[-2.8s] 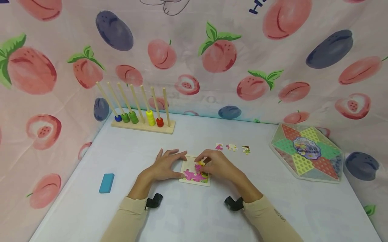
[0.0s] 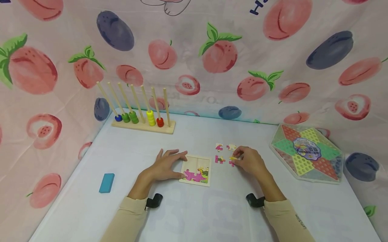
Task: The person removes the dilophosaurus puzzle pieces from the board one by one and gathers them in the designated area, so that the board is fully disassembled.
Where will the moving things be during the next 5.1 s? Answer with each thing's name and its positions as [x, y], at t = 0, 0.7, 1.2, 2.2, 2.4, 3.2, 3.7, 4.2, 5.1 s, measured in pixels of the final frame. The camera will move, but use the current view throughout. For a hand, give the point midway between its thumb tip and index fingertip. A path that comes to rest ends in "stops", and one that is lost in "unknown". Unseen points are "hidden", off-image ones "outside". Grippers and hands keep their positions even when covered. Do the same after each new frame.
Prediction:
yellow, white and green puzzle piece: [204, 171] [204, 171] [204, 171] [204, 171] [204, 170] [205, 171] [206, 170] [207, 168] [241, 158]
right hand: [235, 159] [226, 153] [207, 166] [201, 175] [202, 174] [202, 174] [202, 173] [204, 173] [240, 160]

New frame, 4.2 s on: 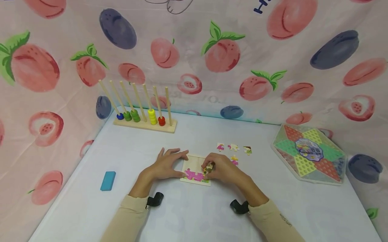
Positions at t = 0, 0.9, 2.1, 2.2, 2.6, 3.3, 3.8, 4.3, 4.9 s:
yellow, white and green puzzle piece: [209, 167] [243, 158] [247, 161] stops
right hand: [205, 173] [242, 160] [249, 162] [248, 162] [248, 162] [250, 161] [247, 156] [219, 153] [194, 174]

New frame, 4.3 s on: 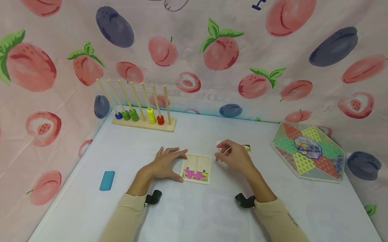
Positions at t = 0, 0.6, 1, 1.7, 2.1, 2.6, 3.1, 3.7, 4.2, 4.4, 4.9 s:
pink corner puzzle piece with green edge: [188, 173] [188, 173] [188, 173] [188, 173] [189, 174] [189, 173] [189, 172] [197, 166] [218, 156] [221, 157] [220, 169]
right hand: [218, 151] [193, 173] [191, 175] [190, 175] [190, 175] [191, 175] [192, 175] [199, 168] [216, 157] [220, 159] [219, 169]

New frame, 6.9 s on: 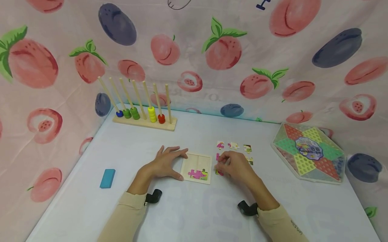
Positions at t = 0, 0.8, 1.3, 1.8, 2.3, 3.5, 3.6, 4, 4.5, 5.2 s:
mostly pink edge puzzle piece: [196, 174] [196, 174] [196, 174] [196, 175] [197, 175] [198, 175] [198, 175] [198, 173] [214, 160] [233, 154]
right hand: [218, 165] [203, 160] [195, 172] [195, 174] [195, 175] [197, 175] [197, 175] [197, 175] [209, 163] [230, 156]

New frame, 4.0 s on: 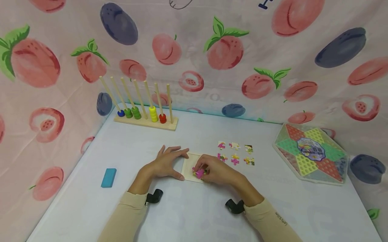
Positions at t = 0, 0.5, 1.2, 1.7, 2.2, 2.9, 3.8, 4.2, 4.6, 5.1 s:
mostly pink edge puzzle piece: [199, 173] [215, 160] [234, 154] [239, 162] [237, 170] [236, 172] stops
right hand: [198, 175] [210, 163] [231, 156] [236, 164] [235, 171] [233, 173] [233, 174] [231, 168] [221, 163] [209, 175]

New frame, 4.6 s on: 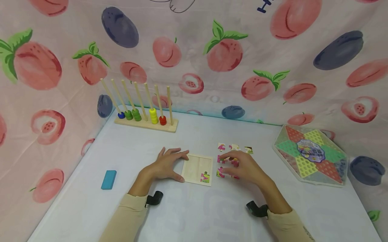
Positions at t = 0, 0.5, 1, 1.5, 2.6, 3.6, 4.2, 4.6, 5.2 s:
green and pink corner puzzle piece: [205, 177] [205, 177] [205, 177] [205, 178] [206, 178] [232, 158] [256, 169] [253, 176] [252, 175]
right hand: [221, 165] [209, 176] [205, 180] [207, 179] [205, 181] [228, 161] [254, 170] [252, 178] [251, 177]

